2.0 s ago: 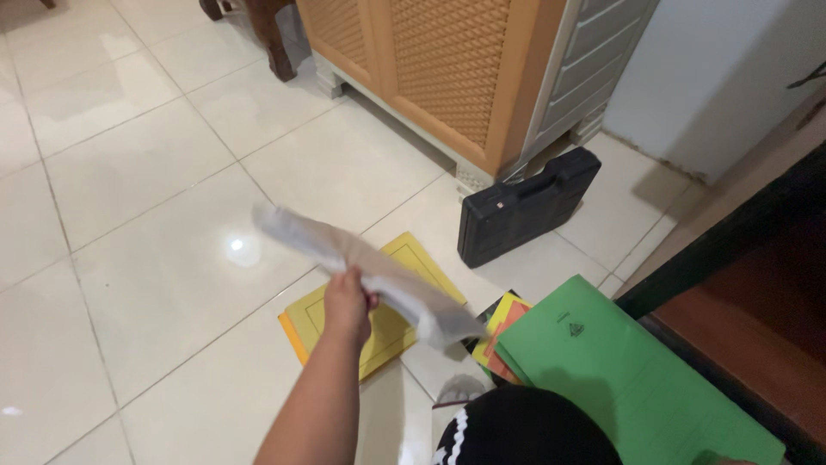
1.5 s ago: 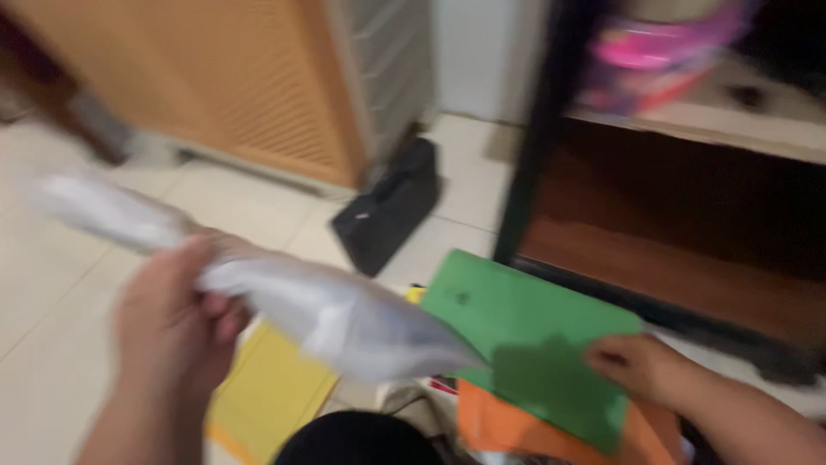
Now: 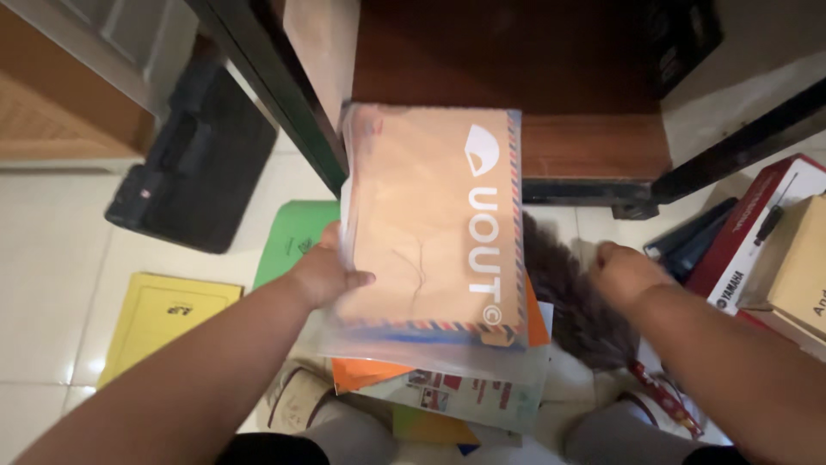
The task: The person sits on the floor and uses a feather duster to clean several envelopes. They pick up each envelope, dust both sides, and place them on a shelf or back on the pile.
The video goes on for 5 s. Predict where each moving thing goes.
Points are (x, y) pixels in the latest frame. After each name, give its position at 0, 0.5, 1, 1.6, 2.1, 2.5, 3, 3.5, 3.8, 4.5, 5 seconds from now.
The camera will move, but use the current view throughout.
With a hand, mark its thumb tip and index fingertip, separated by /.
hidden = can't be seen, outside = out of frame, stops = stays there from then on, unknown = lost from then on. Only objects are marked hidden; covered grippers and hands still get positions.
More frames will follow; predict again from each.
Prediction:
brown envelopes in frosted plastic pouch: (432, 232) (418, 250) (404, 254) (416, 247) (416, 247) (416, 247) (416, 247) (416, 247) (416, 247) (427, 245) (444, 281)
feather duster with red handle: (596, 323) (575, 301) (633, 151) (450, 268) (513, 185) (462, 343) (429, 280) (534, 208) (439, 319) (529, 206) (562, 202)
left hand: (368, 280)/(336, 226) (365, 287)/(348, 223) (345, 267)/(341, 249) (299, 255)/(301, 263) (312, 240)/(328, 268) (296, 259)/(330, 288) (308, 345)/(312, 340) (290, 321)/(287, 321) (278, 256)/(309, 275) (378, 285)/(375, 258) (390, 348)/(385, 303)
right hand: (594, 272)/(599, 271) (592, 332)/(597, 345) (702, 166)/(737, 151) (543, 314)/(509, 290) (573, 237)/(560, 204) (589, 348)/(534, 318) (528, 343)/(498, 305) (573, 275)/(559, 231) (545, 312)/(500, 294) (506, 238)/(514, 241) (566, 252)/(590, 232)

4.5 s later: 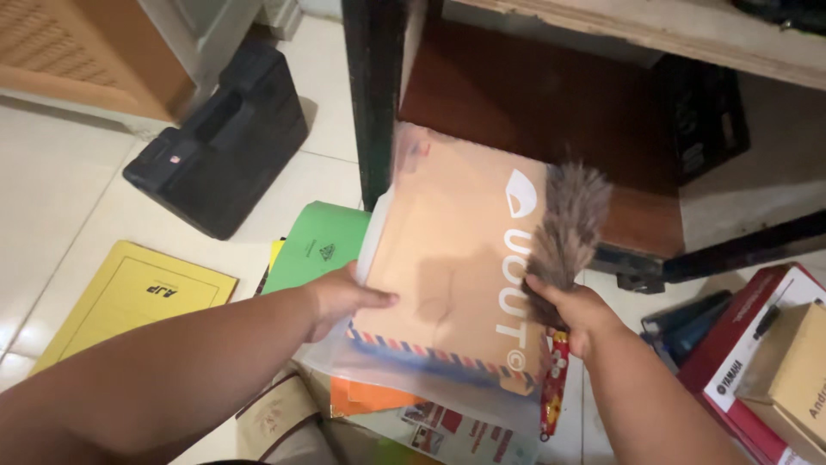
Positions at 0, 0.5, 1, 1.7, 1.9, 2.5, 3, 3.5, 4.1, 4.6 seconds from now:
brown envelopes in frosted plastic pouch: (452, 269) (463, 310) (465, 298) (465, 298) (465, 298) (470, 299) (512, 313) (514, 292) (475, 284) (352, 261)
feather duster with red handle: (561, 252) (595, 254) (421, 360) (420, 370) (555, 260) (592, 259) (650, 252) (724, 246) (592, 213) (400, 218)
left hand: (399, 299)/(394, 271) (398, 370)/(392, 320) (327, 362)/(337, 363) (318, 239)/(316, 279) (335, 252)/(339, 280) (415, 310)/(406, 293) (444, 323)/(444, 313) (444, 313)/(433, 280) (535, 359)/(486, 207) (366, 244)/(380, 170)
right hand: (528, 279)/(530, 284) (582, 305)/(605, 291) (517, 404)/(482, 356) (523, 413)/(493, 366) (603, 339)/(600, 313) (553, 309)/(556, 315) (604, 310)/(580, 312) (633, 303)/(582, 300) (525, 293)/(498, 320) (400, 324)/(410, 317)

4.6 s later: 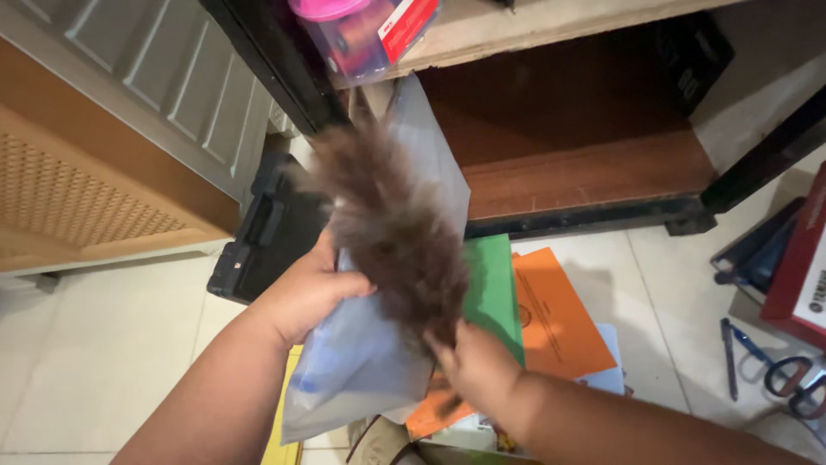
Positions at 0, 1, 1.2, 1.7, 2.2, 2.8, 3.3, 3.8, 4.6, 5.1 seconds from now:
brown envelopes in frosted plastic pouch: (368, 304) (361, 295) (363, 279) (384, 274) (386, 282) (372, 285) (360, 293) (377, 272) (377, 269) (378, 277)
feather duster with red handle: (407, 252) (434, 249) (459, 320) (464, 375) (453, 347) (516, 282) (436, 194) (497, 220) (565, 252) (619, 187)
left hand: (368, 287)/(366, 224) (350, 248)/(350, 212) (348, 246)/(345, 208) (350, 249)/(354, 204) (350, 250)/(360, 207) (341, 246)/(350, 204) (343, 239)/(353, 201) (347, 237)/(356, 201) (343, 233)/(353, 197) (344, 242)/(351, 202)
right hand: (437, 342)/(448, 334) (447, 340)/(452, 335) (496, 410)/(506, 389) (544, 340)/(512, 316) (521, 331)/(490, 320) (569, 305)/(555, 286) (480, 277)/(463, 241) (527, 225)/(520, 222) (650, 288)/(617, 261) (630, 272)/(640, 242)

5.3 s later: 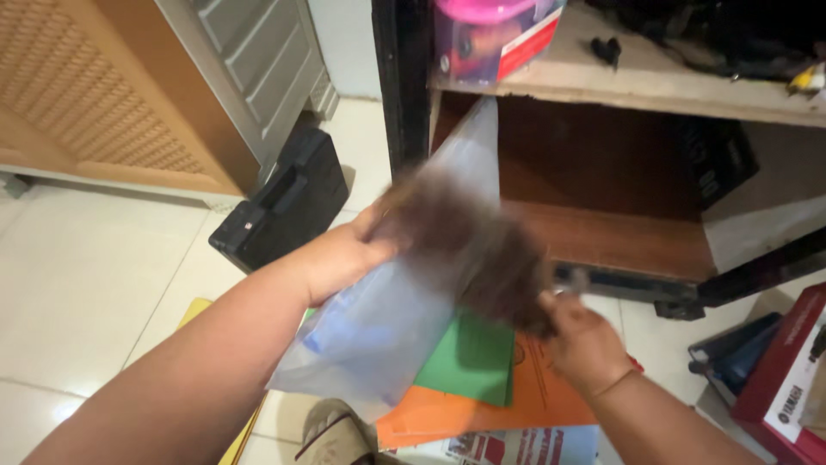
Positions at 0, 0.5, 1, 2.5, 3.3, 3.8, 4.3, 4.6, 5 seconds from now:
brown envelopes in frosted plastic pouch: (394, 284) (409, 285) (478, 293) (482, 338) (491, 325) stops
feather duster with red handle: (478, 258) (490, 236) (587, 235) (509, 242) (463, 421) outside (576, 283) (576, 271) (517, 284)
left hand: (406, 249)/(401, 200) (413, 281)/(405, 204) (486, 294)/(480, 238) (388, 389)/(385, 380) (363, 341)/(355, 351) (364, 330)/(355, 346) (381, 320)/(382, 333) (379, 316)/(382, 327) (374, 298)/(381, 318)
right hand: (563, 327)/(553, 287) (534, 307)/(527, 281) (593, 269)/(562, 282) (570, 309)/(553, 272) (569, 459)/(511, 418) (598, 451)/(532, 423) (618, 376)/(600, 340) (640, 357)/(616, 317) (583, 355)/(566, 306)

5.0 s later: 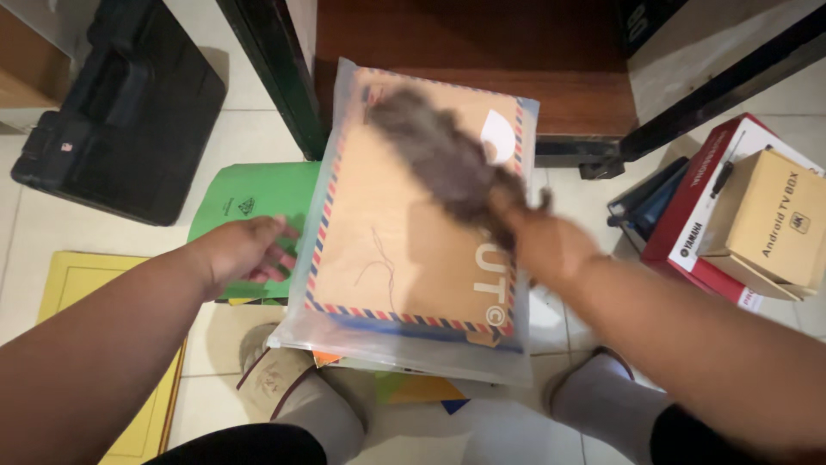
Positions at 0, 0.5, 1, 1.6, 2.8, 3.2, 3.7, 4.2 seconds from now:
brown envelopes in frosted plastic pouch: (416, 226) (416, 226) (416, 226) (416, 226) (416, 226) (416, 226) (424, 237) (434, 238)
feather duster with red handle: (449, 174) (514, 128) (454, 191) (419, 250) (262, 152) (501, 199) (593, 226) (629, 292)
left hand: (279, 219)/(297, 239) (259, 201)/(286, 228) (258, 199)/(286, 227) (262, 197)/(288, 224) (241, 191)/(264, 205) (265, 189)/(288, 207) (345, 261)/(328, 241) (349, 265)/(329, 234)
right hand: (526, 242)/(506, 191) (547, 193)/(531, 145) (539, 232)/(520, 204) (495, 266)/(461, 232) (478, 259)/(443, 210) (571, 269)/(546, 237) (558, 314)/(562, 311) (540, 243)/(553, 223)

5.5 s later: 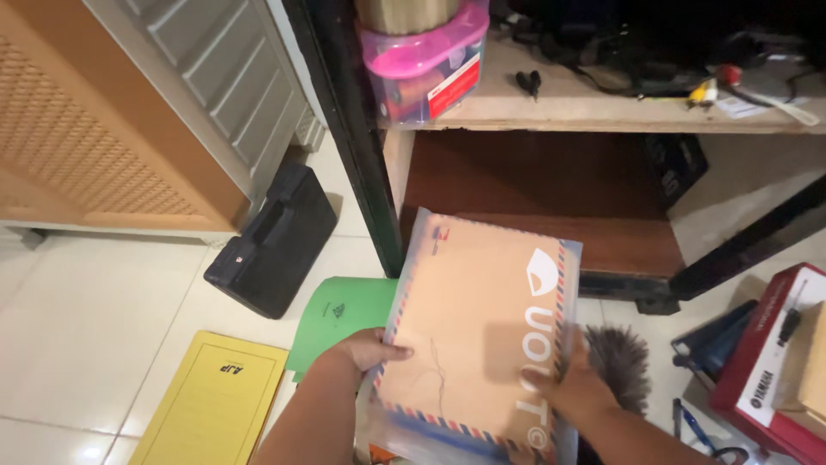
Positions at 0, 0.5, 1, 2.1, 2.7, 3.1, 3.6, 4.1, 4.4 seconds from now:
brown envelopes in frosted plastic pouch: (475, 346) (480, 349) (487, 287) (473, 187) stops
green paper folder: (346, 316) (346, 316) (346, 316) (346, 316) (346, 316) (394, 350) (384, 347) (402, 359) (430, 385)
left hand: (412, 350)/(414, 339) (420, 326)/(425, 327) (414, 286)/(430, 283) (439, 212)/(439, 211) (441, 255)/(430, 243) (325, 320)/(319, 315) (299, 334)/(285, 332) (316, 376)/(321, 367) (305, 408)/(289, 411)
right hand: (526, 376)/(564, 330) (536, 331)/(544, 347) (572, 314)/(559, 312) (522, 228)/(524, 215) (536, 232)/(551, 208) (555, 337)/(557, 330) (476, 350)/(484, 351) (500, 383)/(497, 376) (536, 398)/(548, 394)

